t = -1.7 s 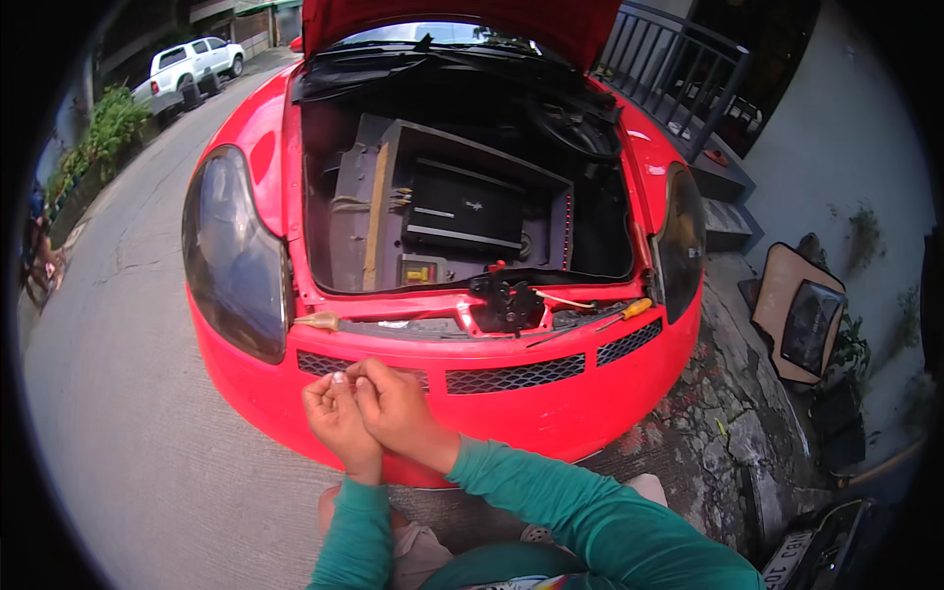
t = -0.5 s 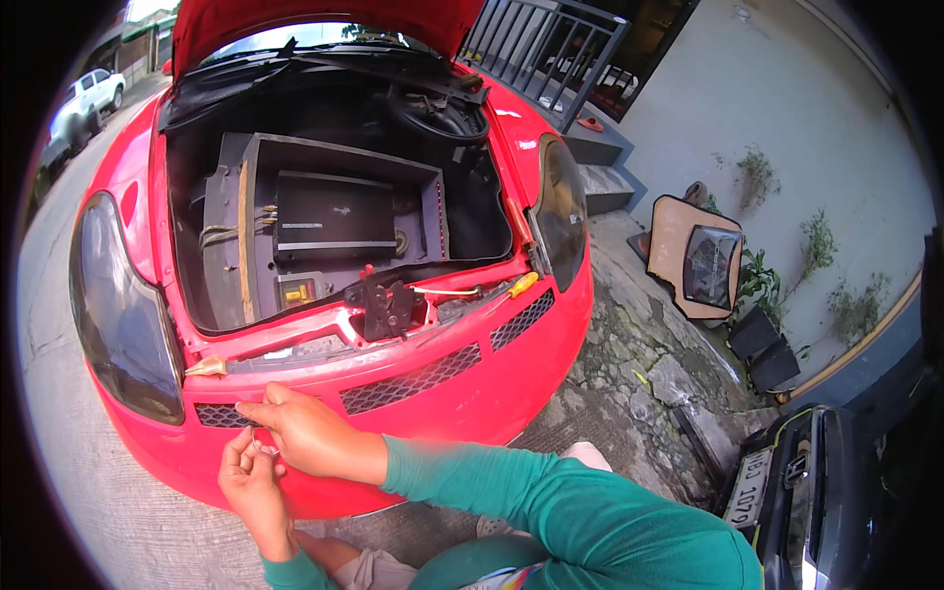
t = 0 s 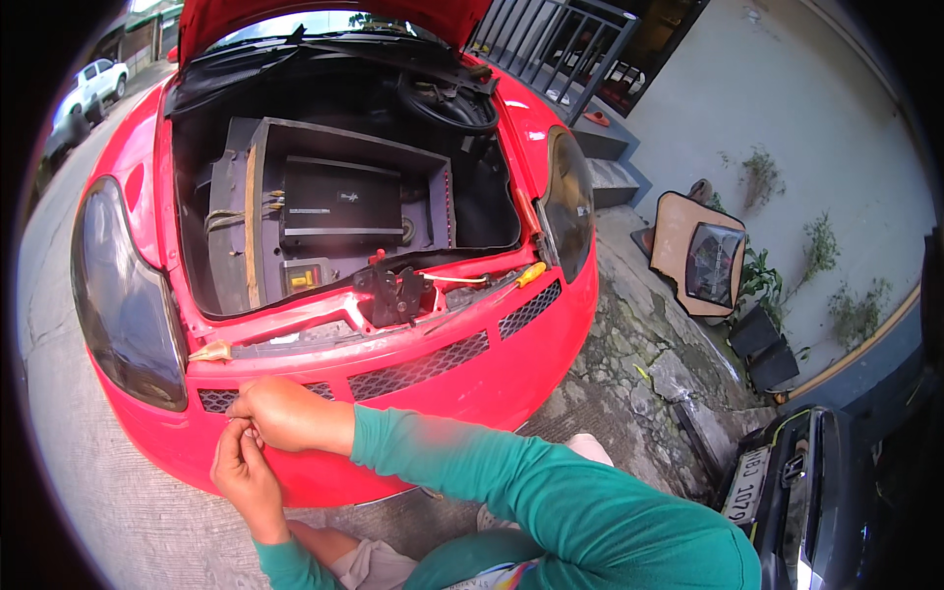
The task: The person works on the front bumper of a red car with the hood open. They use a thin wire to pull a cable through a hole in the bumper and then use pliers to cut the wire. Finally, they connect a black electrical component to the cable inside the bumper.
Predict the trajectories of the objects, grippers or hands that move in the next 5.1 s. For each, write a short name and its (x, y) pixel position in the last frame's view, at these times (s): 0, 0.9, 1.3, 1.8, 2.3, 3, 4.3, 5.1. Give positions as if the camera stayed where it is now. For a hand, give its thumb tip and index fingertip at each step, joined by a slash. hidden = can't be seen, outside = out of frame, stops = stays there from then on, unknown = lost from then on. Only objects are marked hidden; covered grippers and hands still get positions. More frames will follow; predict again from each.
left hand: (245, 430)/(247, 419) (243, 427)/(238, 422) (239, 430)/(228, 423) (259, 430)/(246, 422) (253, 424)/(247, 419) (242, 436)/(239, 438) (266, 458)/(262, 467) (249, 433)/(257, 442)
right hand: (253, 430)/(237, 421) (261, 430)/(254, 422) (264, 429)/(258, 427) (260, 410)/(258, 414) (257, 414)/(253, 414) (270, 425)/(248, 418) (269, 442)/(265, 426) (264, 429)/(263, 422)

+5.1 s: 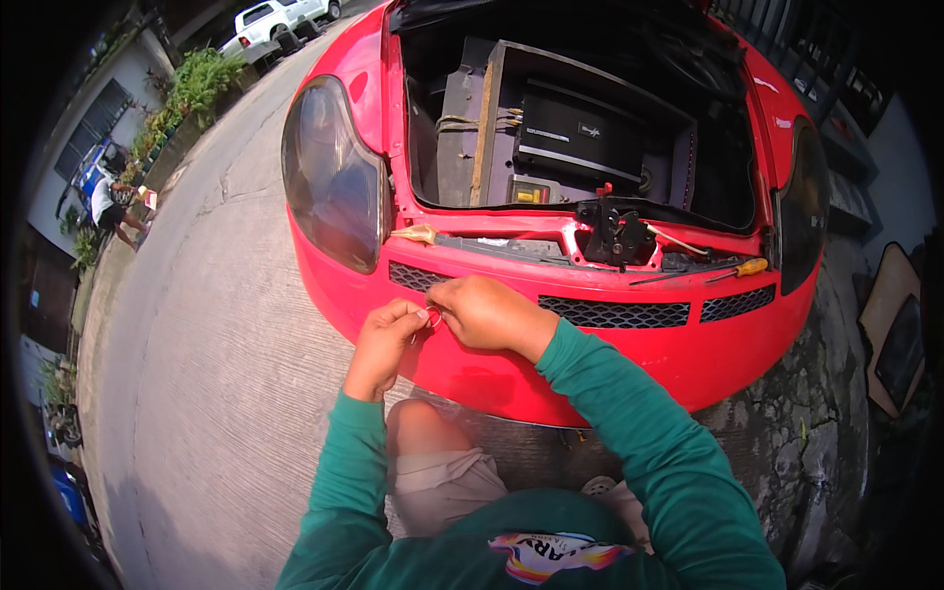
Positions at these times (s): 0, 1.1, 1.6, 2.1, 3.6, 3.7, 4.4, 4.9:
small thin bent wire: (432, 314) hidden hidden hidden (401, 322) (401, 319) (451, 283) (465, 259)
left hand: (424, 313)/(428, 323) (455, 307)/(454, 309) (457, 309)/(447, 316) (455, 316)/(449, 320) (390, 334)/(398, 321) (388, 333)/(394, 321) (436, 297)/(442, 295) (453, 283)/(449, 280)
right hand: (440, 315)/(442, 308) (467, 291)/(451, 280) (467, 296)/(445, 288) (463, 295)/(447, 284) (424, 315)/(421, 312) (422, 314)/(420, 312) (448, 289)/(443, 295) (464, 268)/(463, 267)

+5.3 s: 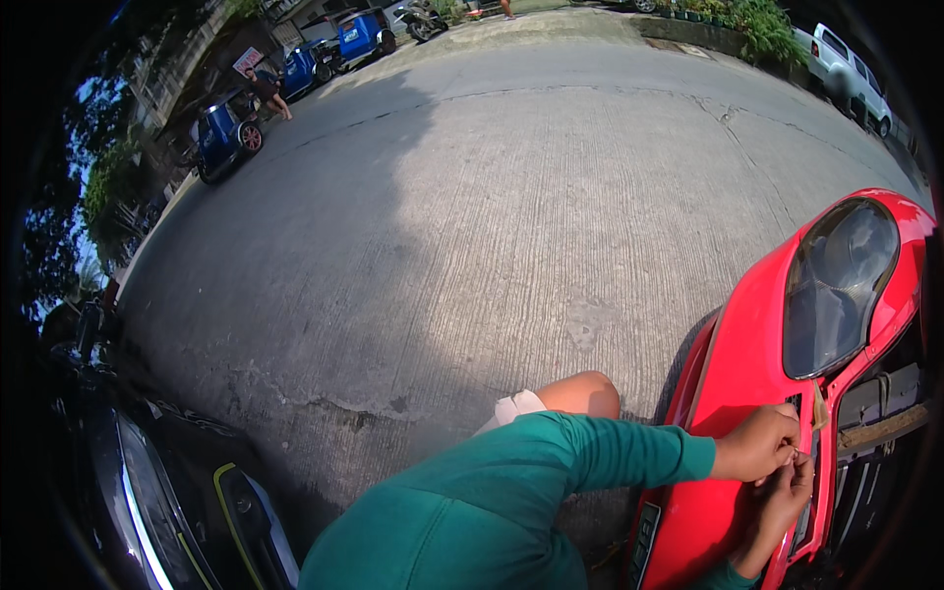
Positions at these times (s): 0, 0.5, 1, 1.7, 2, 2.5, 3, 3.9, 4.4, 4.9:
small thin bent wire: (798, 451) (793, 453) (788, 455) (783, 457) (780, 465) (766, 469) (784, 471) (784, 471) (784, 471) hidden
left hand: (784, 453)/(784, 453) (777, 478)/(786, 465) (779, 456)/(776, 457) (783, 449)/(778, 456) (784, 456)/(777, 462) (756, 461)/(745, 465) (773, 446)/(762, 450) (806, 400)/(805, 401) (795, 446)/(790, 449) (810, 527)/(860, 526)
right hand: (790, 455)/(782, 456) (788, 458)/(781, 461) (789, 461)/(785, 462) (780, 463)/(783, 461) (779, 466)/(780, 475) (752, 488)/(775, 470) (631, 552)/(651, 539) outside outside/(615, 584) outside

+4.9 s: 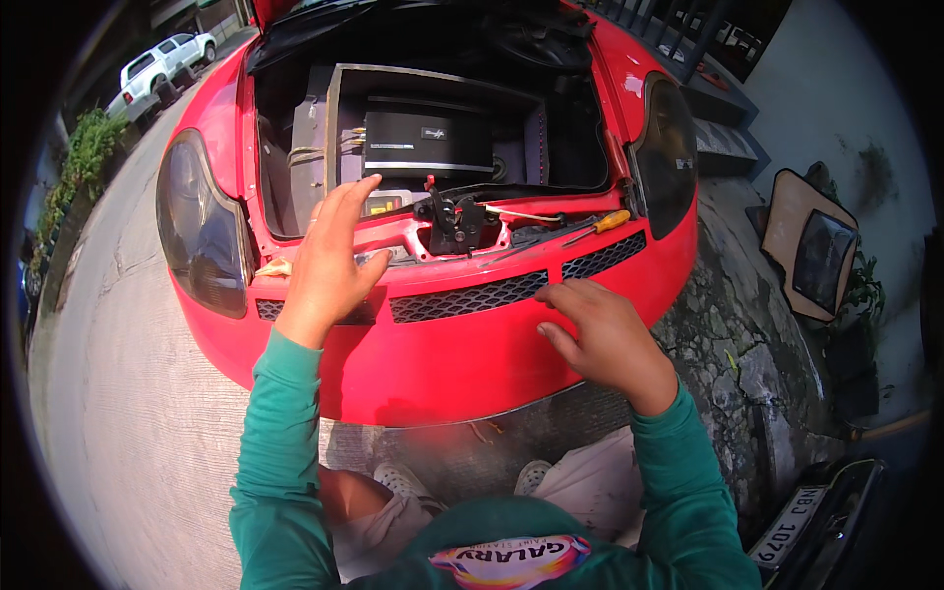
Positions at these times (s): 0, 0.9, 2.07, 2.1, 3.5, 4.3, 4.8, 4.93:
left hand: (378, 253)/(375, 179) (430, 237)/(440, 218) (434, 256)/(419, 250) (434, 256)/(419, 250) (437, 249)/(420, 246) (414, 250)/(397, 246) (418, 251)/(403, 248) (422, 253)/(407, 250)
right hand: (548, 327)/(546, 297) (516, 278)/(519, 253) (517, 284)/(522, 256) (517, 283)/(522, 256) (536, 232)/(532, 223) (517, 232)/(512, 227) stops

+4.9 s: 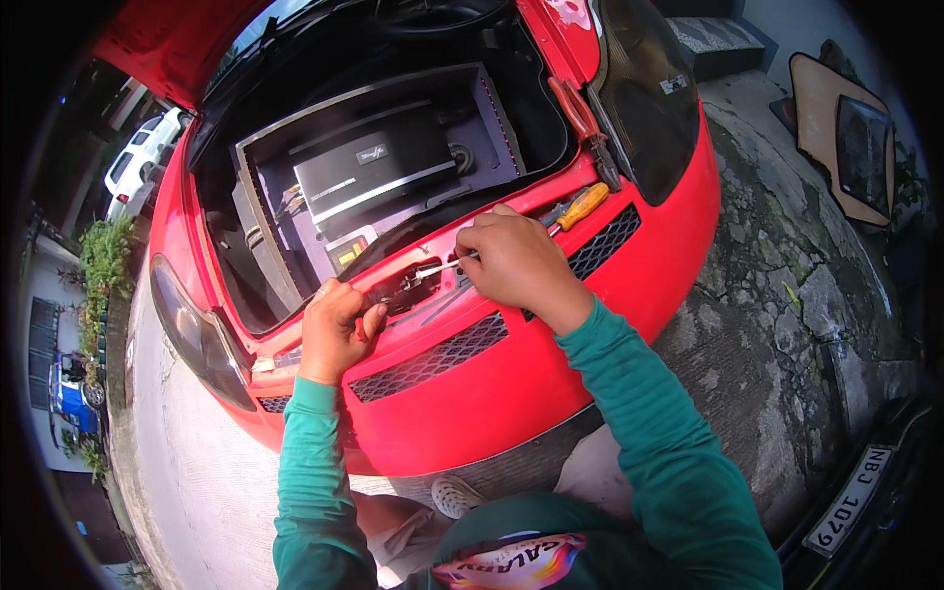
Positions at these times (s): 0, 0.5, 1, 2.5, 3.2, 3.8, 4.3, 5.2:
black latch assembly with white cable: (392, 294) (402, 292) (408, 288) (414, 281) (413, 283) (412, 288) (409, 287) (389, 288)
left hand: (379, 310)/(361, 316) (388, 309)/(363, 314) (393, 301)/(372, 305) (394, 302)/(370, 302) (396, 297)/(387, 292) (396, 311)/(385, 304) (390, 308)/(377, 307) (364, 293)/(358, 285)
right hand: (469, 256)/(471, 251) (480, 254)/(480, 246) (492, 248)/(493, 241) (492, 250)/(501, 248) (435, 280)/(429, 254) (436, 289)/(433, 268) (432, 285)/(430, 263) (421, 284)/(412, 253)

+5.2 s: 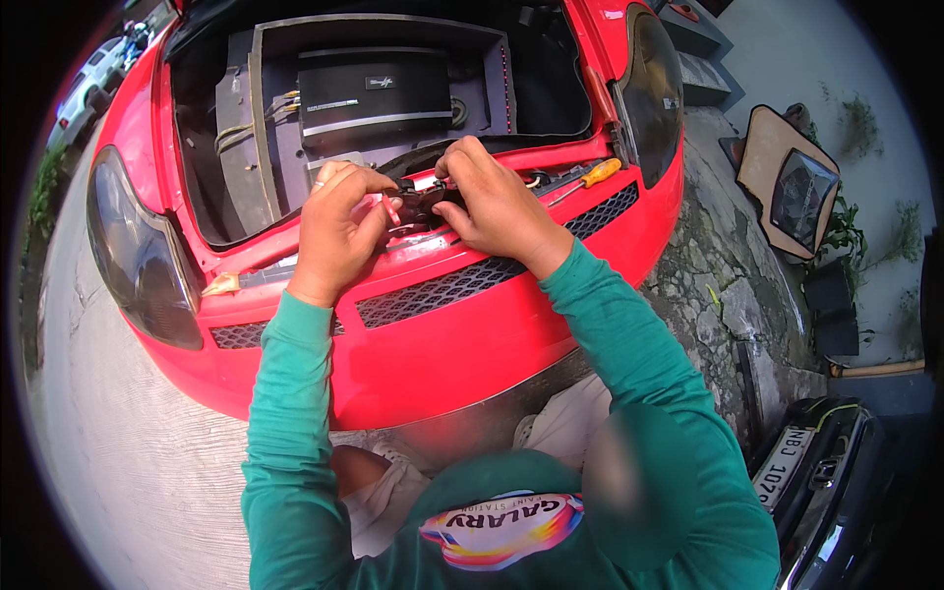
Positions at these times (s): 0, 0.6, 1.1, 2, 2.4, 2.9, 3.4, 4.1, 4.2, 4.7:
black latch assembly with white cable: (417, 204) (443, 196) (437, 193) (327, 244) (383, 219) (355, 223) (346, 224) (336, 216) (333, 214) (327, 209)
left hand: (392, 202)/(391, 190) (300, 319)/(267, 302) (276, 320)/(267, 320) (260, 326)/(259, 331) (255, 328)/(254, 335) (304, 300)/(260, 225) (318, 247)/(324, 211) (302, 236)/(303, 214) (299, 230)/(299, 210) (298, 230)/(300, 211)
right hand: (443, 208)/(448, 173) (453, 203)/(453, 169) (447, 196)/(449, 163) (359, 258)/(357, 226) (426, 216)/(433, 193) (393, 217)/(398, 179) (474, 132)/(460, 111) (453, 158)/(445, 160) (429, 149)/(424, 155) (406, 138)/(399, 144)

